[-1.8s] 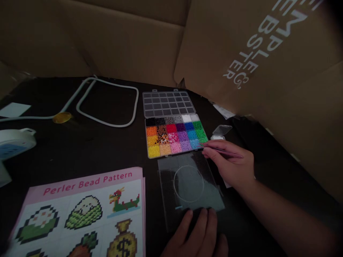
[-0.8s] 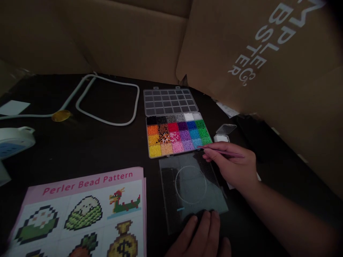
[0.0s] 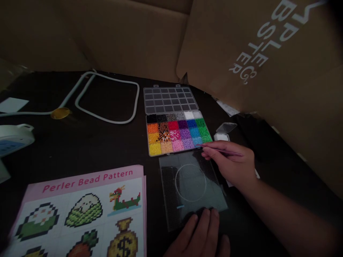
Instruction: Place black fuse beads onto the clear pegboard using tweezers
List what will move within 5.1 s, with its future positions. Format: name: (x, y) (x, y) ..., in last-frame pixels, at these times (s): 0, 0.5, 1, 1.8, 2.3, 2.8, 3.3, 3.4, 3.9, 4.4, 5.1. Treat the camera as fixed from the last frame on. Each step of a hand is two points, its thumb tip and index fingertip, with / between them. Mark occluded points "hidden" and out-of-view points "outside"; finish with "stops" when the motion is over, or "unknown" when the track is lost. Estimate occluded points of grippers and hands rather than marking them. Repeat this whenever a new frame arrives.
pink tweezers: (221, 150) (220, 150) (226, 154) (221, 199) (213, 198) (209, 201) (206, 203) stops
left hand: (222, 247)/(224, 232) (221, 251)/(225, 233) outside/(227, 239) outside/(227, 237) outside/(218, 231) outside/(213, 232) outside/(214, 234) outside/(214, 234) outside/(215, 234) outside/(215, 233) outside/(215, 233)
right hand: (205, 148)/(204, 145) (205, 148)/(203, 145) (210, 152)/(209, 148) (201, 203)/(200, 204) (196, 203)/(194, 204) (192, 206)/(190, 207) (189, 209)/(187, 210) stops

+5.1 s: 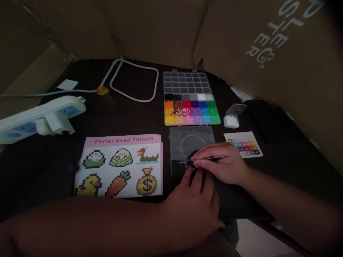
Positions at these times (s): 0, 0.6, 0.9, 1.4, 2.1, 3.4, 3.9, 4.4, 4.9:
pink tweezers: (208, 158) (208, 158) (208, 158) (229, 138) (232, 119) stops
left hand: (224, 223)/(214, 187) (224, 223)/(214, 187) (225, 222)/(213, 187) (224, 221)/(213, 187) (223, 217)/(211, 186) (222, 215)/(212, 186) (222, 215)/(212, 187) (222, 211)/(211, 185) (222, 212)/(211, 185)
right hand: (195, 162)/(193, 162) (195, 162)/(192, 162) (195, 162)/(193, 162) (209, 138)/(210, 135) (215, 116)/(218, 117) (214, 117)/(216, 117) stops

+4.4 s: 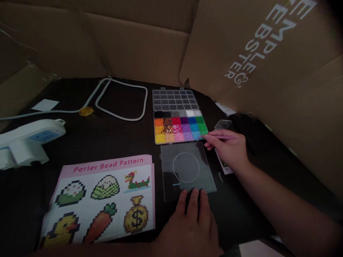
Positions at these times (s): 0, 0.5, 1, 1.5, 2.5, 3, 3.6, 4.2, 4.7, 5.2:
pink tweezers: (219, 136) (219, 137) (218, 137) (217, 137) (216, 137) (218, 137) (208, 174) (203, 180) stops
left hand: (224, 241)/(209, 208) (224, 242)/(209, 209) (223, 241)/(209, 207) (224, 239)/(209, 207) (220, 229)/(209, 207) (219, 228)/(209, 208) (218, 231)/(210, 213) (222, 238)/(212, 214) stops
right hand: (204, 135)/(206, 135) (204, 135)/(206, 135) (204, 134)/(205, 135) (203, 135)/(204, 135) (202, 136)/(204, 136) (203, 135)/(205, 135) (196, 178)/(195, 178) (191, 184)/(188, 185) stops

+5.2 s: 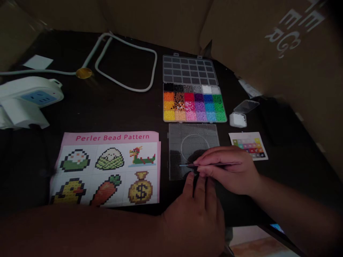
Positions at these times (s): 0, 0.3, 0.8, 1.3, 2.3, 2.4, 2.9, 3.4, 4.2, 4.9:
pink tweezers: (214, 164) (214, 164) (215, 164) (215, 164) (216, 163) (217, 163) (218, 161) (223, 151) stops
right hand: (200, 167)/(196, 169) (199, 167)/(196, 169) (201, 168)/(197, 169) (201, 168)/(197, 169) (202, 167)/(198, 167) (202, 166)/(198, 166) (203, 165)/(201, 162) (212, 156)/(210, 152) stops

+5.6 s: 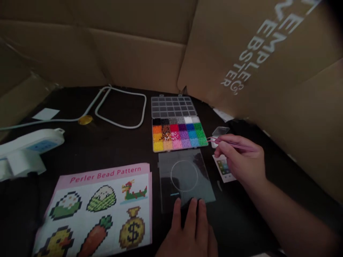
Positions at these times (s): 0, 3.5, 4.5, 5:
pink tweezers: (230, 144) (216, 157) (202, 190) (202, 189)
left hand: (213, 235)/(207, 221) (210, 230)/(207, 219) (216, 241)/(212, 225) (216, 241)/(212, 225)
right hand: (220, 143)/(221, 138) (204, 158)/(203, 157) (192, 193)/(188, 199) (192, 194)/(187, 199)

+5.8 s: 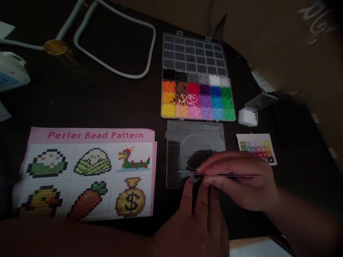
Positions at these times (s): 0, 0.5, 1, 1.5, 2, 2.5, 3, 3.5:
pink tweezers: (226, 174) (270, 116) (260, 114) (257, 115) (254, 115) (254, 115) (254, 115) (250, 143)
left hand: (223, 225)/(218, 207) (214, 207)/(210, 195) (215, 205)/(210, 197) (214, 206)/(211, 196) (214, 207)/(211, 197) (213, 206)/(211, 196) (212, 206)/(211, 197) (217, 218)/(215, 201)
right hand: (206, 177)/(202, 181) (247, 111)/(247, 108) (235, 111)/(236, 110) (234, 111)/(234, 110) (233, 112)/(232, 109) (233, 111)/(232, 109) (233, 111)/(233, 109) (229, 141)/(230, 139)

